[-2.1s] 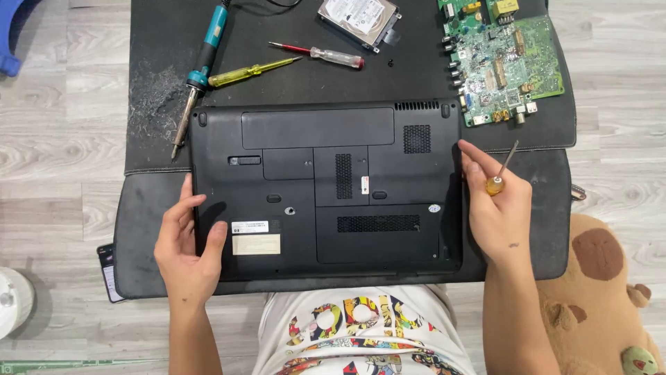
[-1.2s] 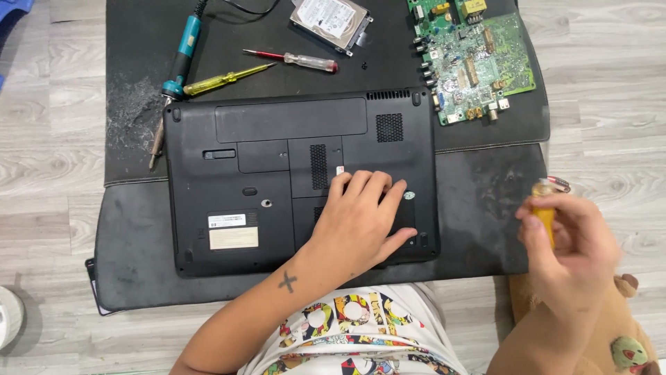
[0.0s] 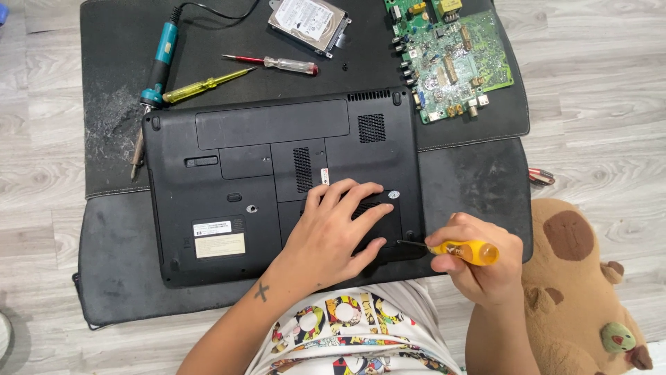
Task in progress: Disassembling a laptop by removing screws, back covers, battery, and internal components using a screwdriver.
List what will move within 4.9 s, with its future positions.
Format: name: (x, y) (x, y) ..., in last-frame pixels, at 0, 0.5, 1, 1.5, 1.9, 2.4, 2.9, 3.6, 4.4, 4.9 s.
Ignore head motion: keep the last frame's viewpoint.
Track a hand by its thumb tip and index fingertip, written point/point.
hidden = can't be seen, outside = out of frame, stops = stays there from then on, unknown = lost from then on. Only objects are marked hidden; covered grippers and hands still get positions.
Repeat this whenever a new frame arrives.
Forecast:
orange-handled screwdriver: (458, 249) (431, 250) (435, 252) (423, 232) (445, 237) (436, 247) (431, 241) (433, 250) (415, 255) (440, 247)
left hand: (377, 240)/(386, 208) (393, 247)/(406, 233) (398, 242)/(403, 237) (394, 243)/(412, 231) (408, 238)/(404, 235) (406, 246)/(409, 240) (409, 246)/(411, 243) (391, 246)/(398, 227) (390, 241)/(396, 235) (391, 242)/(395, 234)
right hand: (425, 260)/(438, 251) (396, 261)/(413, 236) (403, 259)/(412, 235) (421, 245)/(429, 225) (424, 247)/(451, 225) (410, 276)/(425, 237) (407, 273)/(429, 235) (415, 249)/(419, 245) (407, 239)/(406, 244) (402, 242)/(409, 246)

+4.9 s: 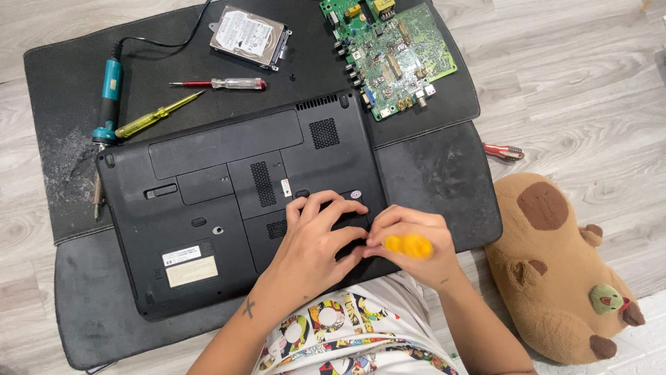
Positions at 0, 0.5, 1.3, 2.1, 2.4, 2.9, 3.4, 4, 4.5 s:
orange-handled screwdriver: (403, 245) (399, 233) (481, 188) (358, 83) (348, 70) (444, 120) (445, 182) (405, 190) (428, 156)
large black vented cover panel: (289, 235) (289, 235) (310, 231) (247, 172) (206, 156) (191, 116) (181, 88) stops
left hand: (360, 247)/(362, 239) (357, 252)/(360, 203) (359, 248)/(359, 213) (188, 111)/(253, 94) (160, 100)/(226, 83) (218, 95)/(205, 57) (265, 183)/(267, 161) (149, 281)/(117, 252) (168, 277)/(145, 256)
right hand: (366, 246)/(373, 248) (372, 236)/(366, 239) (427, 210)/(438, 208) (303, 126)/(290, 101) (303, 118)/(291, 93) (432, 146)/(423, 128) (415, 201)/(425, 179) (379, 225)/(392, 210) (411, 183)/(411, 170)

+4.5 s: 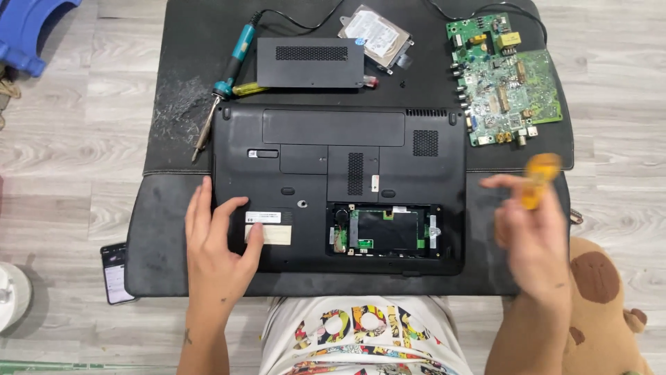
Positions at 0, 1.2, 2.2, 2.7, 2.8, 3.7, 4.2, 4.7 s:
orange-handled screwdriver: (536, 185) (344, 115) (339, 124) (343, 123) (337, 127) (342, 117) (341, 113) (340, 127)
left hand: (256, 228)/(243, 203) (321, 192)/(313, 157) (323, 147)/(355, 98) (322, 149)/(359, 71) (317, 156)/(346, 78) (312, 153)/(334, 83) (308, 175)/(307, 157) (312, 178)/(312, 147)
right hand: (508, 205)/(513, 194) (326, 139)/(330, 120) (342, 152)/(337, 153) (335, 151)/(326, 128) (335, 153)/(327, 144) (329, 152)/(323, 142) (326, 148)/(314, 144) (320, 155)/(326, 150)

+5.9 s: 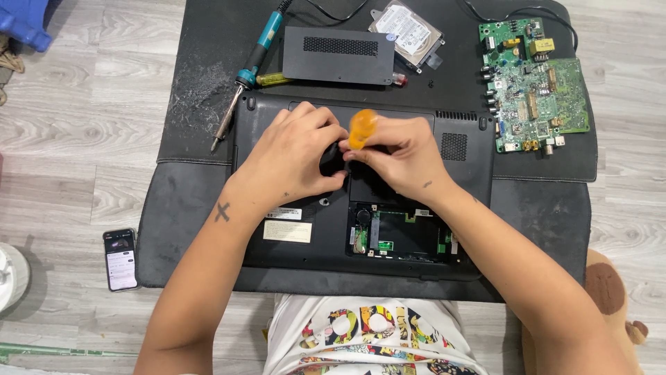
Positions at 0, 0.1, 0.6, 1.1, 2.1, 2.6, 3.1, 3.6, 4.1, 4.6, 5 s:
orange-handled screwdriver: (360, 132) (352, 136) (353, 144) (405, 102) (653, 111) (645, 110) (645, 114) (615, 117) (391, 48) (516, 36) (476, 44)
large black vented cover panel: (338, 56) (338, 56) (338, 56) (338, 56) (338, 56) (338, 56) (338, 56) (338, 56) (315, 48) (332, 54) (350, 61)
small black cover panel: (330, 159) (330, 159) (330, 159) (340, 154) (482, 69) (501, 62) (503, 56) (425, 60) (393, 56) (394, 49) (407, 52)
red and clear tester screwdriver: (399, 79) (399, 79) (399, 79) (399, 79) (399, 79) (399, 79) (399, 79) (399, 79) (390, 76) (480, 50) (465, 18)
left hand: (337, 175)/(335, 147) (337, 176)/(332, 151) (339, 174)/(330, 153) (348, 172)/(353, 136) (453, 76)/(476, 53) (453, 57)/(476, 36) (476, 62)/(492, 45) (400, 72)/(401, 56) (365, 82)/(373, 31) (366, 89)/(380, 33) (259, 46)/(242, 14)
right hand: (348, 156)/(345, 151) (346, 152)/(337, 152) (345, 157)/(348, 152) (378, 131)/(371, 113) (581, 132)/(599, 113) (578, 132)/(594, 112) (579, 132)/(595, 114) (557, 136)/(572, 132) (398, 86)/(413, 70) (506, 73)/(536, 69) (482, 63)/(503, 66)

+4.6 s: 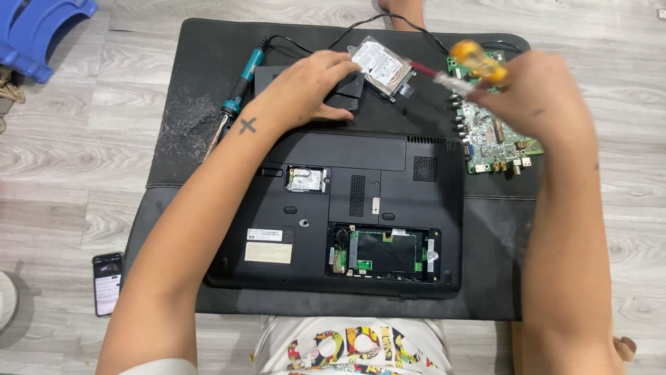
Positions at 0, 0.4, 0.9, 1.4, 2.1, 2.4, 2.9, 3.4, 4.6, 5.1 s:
orange-handled screwdriver: (482, 66) (449, 73) (487, 102) (492, 116) (511, 113) (567, 115) (439, 165) (412, 169) (402, 172) (406, 152)
red and clear tester screwdriver: (445, 79) (431, 52) (429, 83) stops
yellow tester screwdriver: (259, 108) (259, 108) (259, 108) (254, 115) (175, 97) (195, 43) (231, 56) (233, 72) stops
teal soldering iron: (231, 107) (231, 107) (222, 85) (227, 97) stops
left hand: (346, 116)/(356, 67) (247, 81)/(233, 54) (223, 81)/(231, 51) (255, 121)/(250, 104) (140, 98)/(132, 89) (163, 57)/(162, 54) (203, 67)/(200, 63) (361, 152)/(410, 112) (379, 196)/(453, 129) (393, 181)/(431, 135)
right hand: (475, 99)/(504, 95) (455, 90)/(476, 92) (478, 111)/(487, 104) (478, 127)/(492, 125) (501, 137)/(510, 113) (532, 131)/(551, 122) (412, 184)/(420, 170) (391, 182)/(405, 165) (393, 186)/(391, 167) (397, 178)/(394, 169)

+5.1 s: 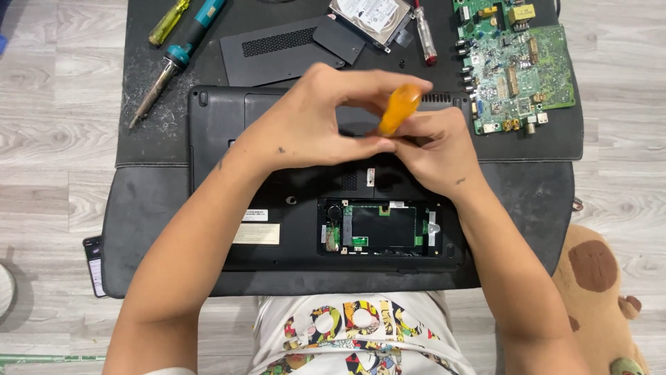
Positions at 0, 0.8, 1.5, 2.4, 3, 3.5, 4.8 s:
orange-handled screwdriver: (395, 114) (399, 107) (408, 119) (389, 111) (405, 114) (408, 134) (398, 170)
left hand: (381, 149)/(423, 91) (384, 145)/(404, 105) (389, 153)/(398, 114) (402, 157)/(435, 93) (398, 181)/(435, 89) (347, 204)/(369, 139) (402, 198)/(416, 169)
right hand: (388, 145)/(383, 134) (380, 144)/(384, 136) (376, 144)/(385, 140) (385, 152)/(379, 139) (380, 152)/(378, 139) (390, 175)/(376, 163) (375, 189)/(384, 166)

